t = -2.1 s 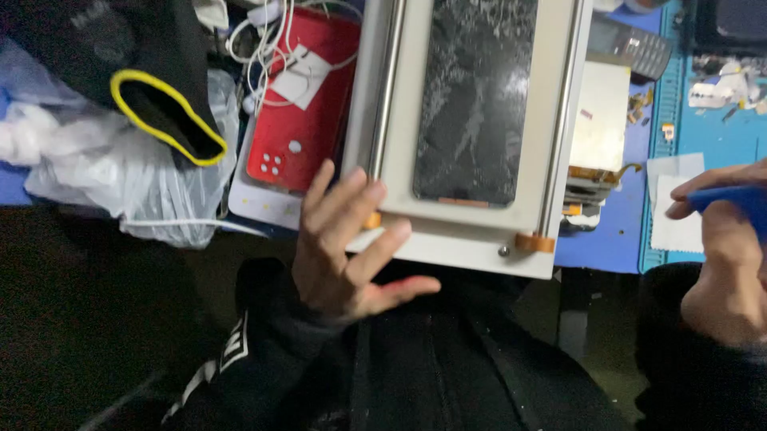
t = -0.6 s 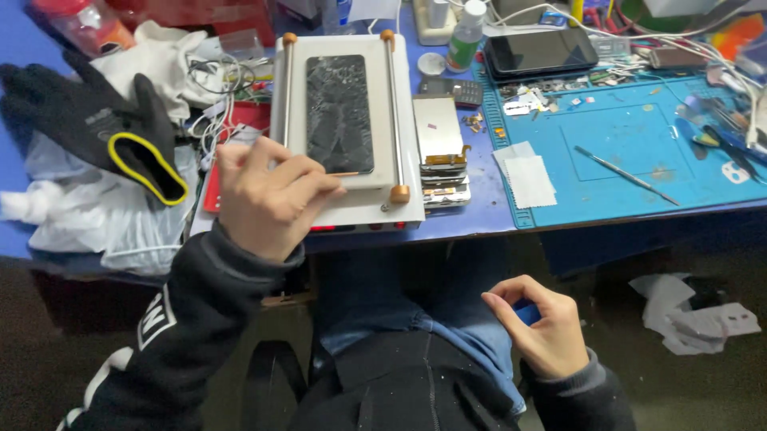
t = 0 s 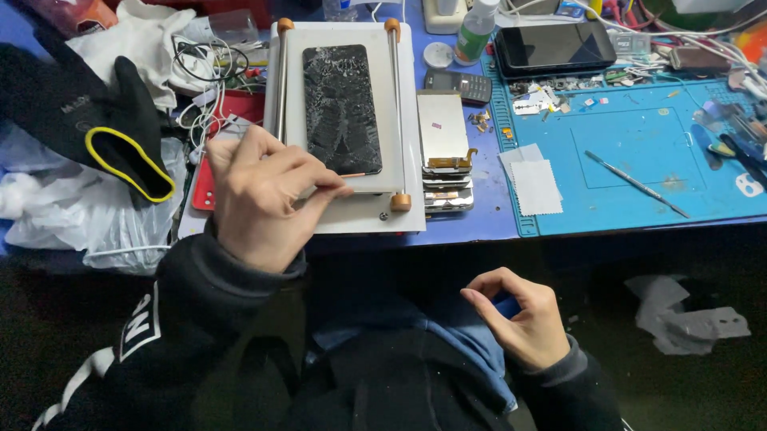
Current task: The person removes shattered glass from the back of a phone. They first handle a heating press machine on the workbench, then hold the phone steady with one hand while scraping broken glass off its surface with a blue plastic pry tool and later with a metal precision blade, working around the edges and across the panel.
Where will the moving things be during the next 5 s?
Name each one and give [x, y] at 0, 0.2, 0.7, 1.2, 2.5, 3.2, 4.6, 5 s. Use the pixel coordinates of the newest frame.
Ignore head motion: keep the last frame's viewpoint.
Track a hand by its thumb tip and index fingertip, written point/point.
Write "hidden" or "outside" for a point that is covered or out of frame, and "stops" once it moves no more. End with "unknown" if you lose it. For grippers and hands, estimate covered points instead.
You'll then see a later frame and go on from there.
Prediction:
cracked black phone panel: [342, 110] [342, 110] [342, 110] [353, 81] [561, 189] [681, 238] [616, 188] [620, 187]
blue plastic pry tool: [507, 306] [509, 306] [500, 292] hidden [720, 194] outside [733, 211] [724, 217]
slim metal spatula: [636, 184] [636, 184] [636, 184] [636, 184] [637, 187] [694, 164] [679, 185] [679, 185]
left hand: [343, 190]/[332, 184] [335, 193]/[323, 186] [339, 114]/[279, 107] [361, 125]/[292, 124] [487, 235]/[475, 205] [647, 247]/[658, 242] [631, 222]/[620, 167] [637, 227]/[619, 160]
right hand: [469, 294]/[473, 287] [471, 295]/[475, 286] [465, 286]/[468, 277] [471, 297]/[471, 288] [672, 193]/[676, 174] [698, 191]/[698, 178] [748, 219]/outside [697, 233]/[725, 204]

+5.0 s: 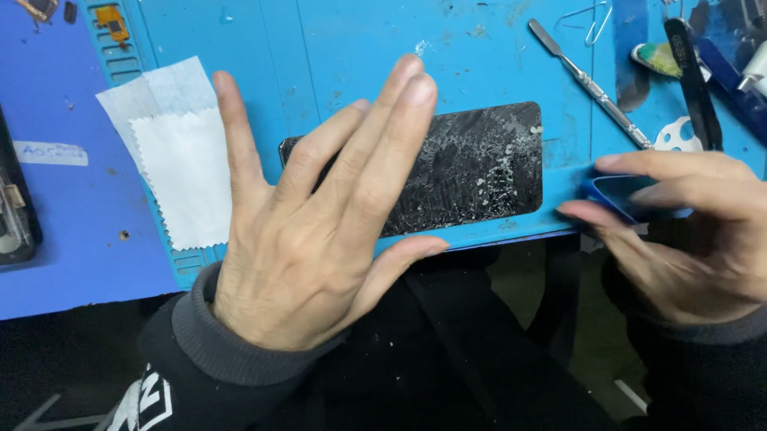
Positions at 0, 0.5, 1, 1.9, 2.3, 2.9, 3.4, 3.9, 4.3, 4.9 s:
cracked black phone panel: [413, 172] [403, 171] [396, 175] [400, 180] stops
blue plastic pry tool: [629, 196] [592, 196] [547, 209] [497, 200] [514, 207] [499, 195] [506, 210] [501, 214] [519, 216] [520, 214]
left hand: [447, 248]/[416, 96] [445, 232]/[446, 106] [435, 231]/[425, 105] [435, 222]/[423, 107] [431, 220]/[432, 107] [436, 220]/[435, 109] [438, 231]/[423, 97] [437, 228]/[426, 94] [435, 227]/[416, 103] [437, 228]/[424, 98]
right hand: [580, 210]/[641, 177] [596, 207]/[599, 196] [566, 221]/[533, 203] [532, 225]/[496, 199] [563, 228]/[517, 193] [538, 230]/[500, 192] [539, 240]/[495, 213] [550, 242]/[500, 207] [551, 242]/[502, 210] [555, 244]/[511, 212]

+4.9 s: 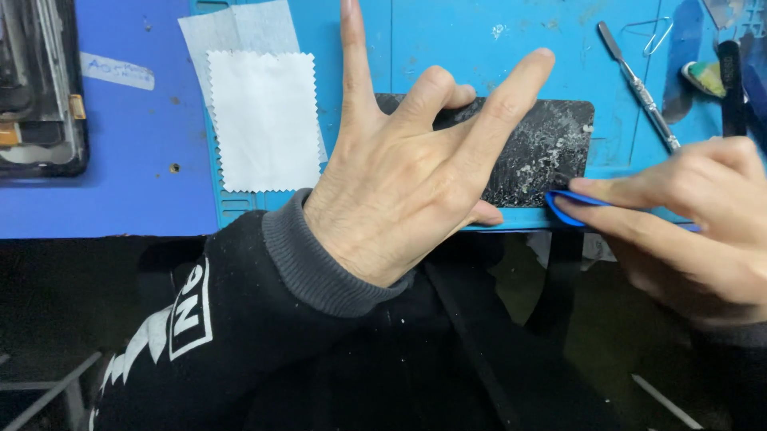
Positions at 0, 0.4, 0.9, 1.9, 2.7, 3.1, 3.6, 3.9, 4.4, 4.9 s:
cracked black phone panel: [469, 151] [478, 145] [464, 151] [468, 151] [467, 145] [467, 146] [519, 122] [500, 125] [491, 126] [502, 122]
blue plastic pry tool: [575, 205] [564, 198] [564, 204] [579, 209] [529, 213] [573, 205] [558, 184] [552, 184] [581, 189] [535, 192]
left hand: [491, 208]/[530, 59] [492, 203]/[538, 56] [489, 218]/[536, 58] [495, 221]/[543, 62] [490, 217]/[537, 80] [492, 219]/[536, 88] [520, 205]/[582, 44] [517, 206]/[563, 45] stops
right hand: [605, 238]/[570, 199] [594, 240]/[553, 191] [599, 253]/[566, 203] [612, 249]/[567, 205] [572, 252]/[544, 200] [594, 234]/[573, 202] [589, 215]/[586, 183] [583, 226]/[566, 186] [595, 237]/[582, 191] [565, 227]/[555, 191]

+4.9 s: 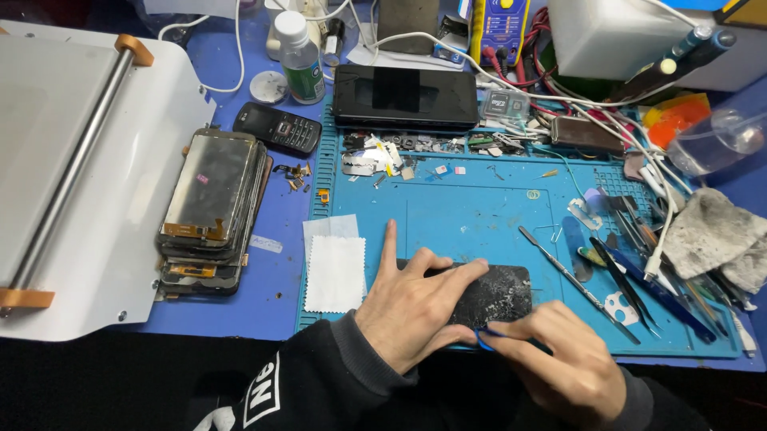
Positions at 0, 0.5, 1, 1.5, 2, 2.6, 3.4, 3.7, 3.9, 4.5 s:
cracked black phone panel: [460, 296] [460, 295] [447, 302] [449, 304] stops
blue plastic pry tool: [491, 338] [505, 323] [518, 332] [503, 338] [519, 345] [520, 345] [497, 348] [493, 345] [523, 346] [549, 354]
left hand: [479, 345]/[477, 260] [481, 347]/[479, 258] [475, 354]/[470, 268] [475, 356]/[470, 271] [476, 359]/[469, 276] [476, 359]/[469, 278] [478, 359]/[473, 277] [472, 357]/[471, 276] [477, 358]/[471, 276] [477, 362]/[472, 277]
right hand: [519, 362]/[500, 335] [532, 350]/[511, 322] [537, 368]/[510, 334] [530, 353]/[500, 328] [545, 360]/[509, 336] [548, 369]/[510, 342] [525, 353]/[493, 340] [521, 350]/[491, 336] [544, 357]/[513, 343] [572, 369]/[540, 352]

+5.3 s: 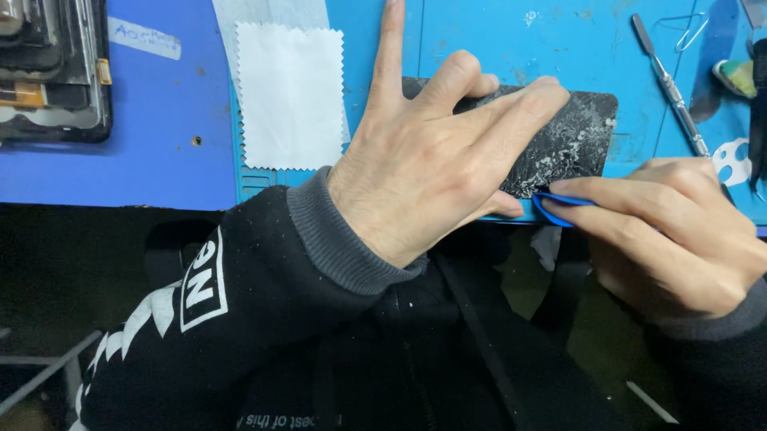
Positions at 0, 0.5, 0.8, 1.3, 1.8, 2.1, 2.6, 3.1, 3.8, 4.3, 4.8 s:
blue plastic pry tool: [561, 206] [560, 212] [557, 213] [597, 212] [553, 211] [563, 223] [552, 193] [612, 185] [607, 180] [556, 181] [598, 167]
left hand: [502, 215]/[551, 83] [505, 217]/[552, 85] [511, 217]/[557, 79] [507, 220]/[554, 89] [506, 222]/[554, 85] [503, 218]/[582, 61] [504, 199]/[561, 79] [502, 208]/[560, 78] [504, 206]/[553, 89] stops
right hand: [603, 224]/[568, 195] [593, 218]/[566, 201] [588, 219]/[566, 201] [612, 213]/[599, 207] [573, 240]/[556, 205] [578, 228]/[560, 212] [587, 193]/[570, 180] [621, 200]/[603, 187] [627, 194]/[597, 177] [589, 201]/[571, 175] [628, 179]/[597, 168]

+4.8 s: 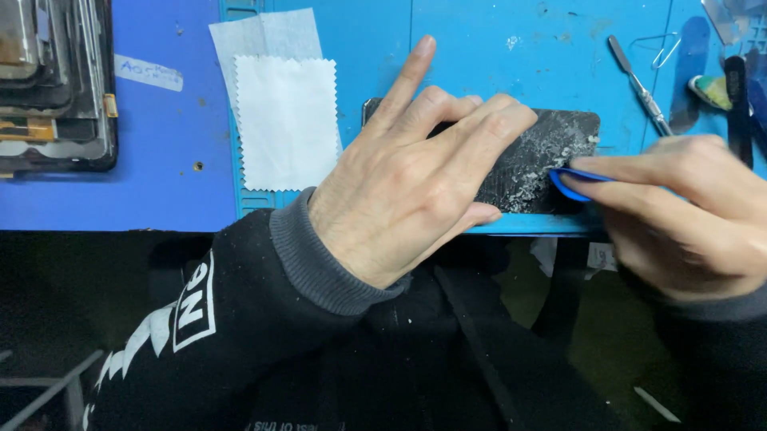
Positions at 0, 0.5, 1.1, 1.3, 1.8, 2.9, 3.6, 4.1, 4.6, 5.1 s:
blue plastic pry tool: [578, 181] [564, 188] [544, 175] [571, 175] [567, 193] [564, 176] [561, 181] [570, 182] [573, 206] [540, 190]
left hand: [485, 221]/[524, 113] [481, 222]/[521, 119] [483, 224]/[524, 106] [483, 229]/[530, 104] [483, 229]/[532, 98] [486, 227]/[528, 100] stops
right hand: [607, 192]/[577, 182] [587, 201]/[564, 180] [563, 177]/[554, 165] [602, 198]/[571, 181] [582, 214]/[565, 189] [590, 194]/[568, 176] [588, 193]/[566, 170] [607, 209]/[579, 190] [599, 216]/[570, 198] [562, 202]/[545, 183]

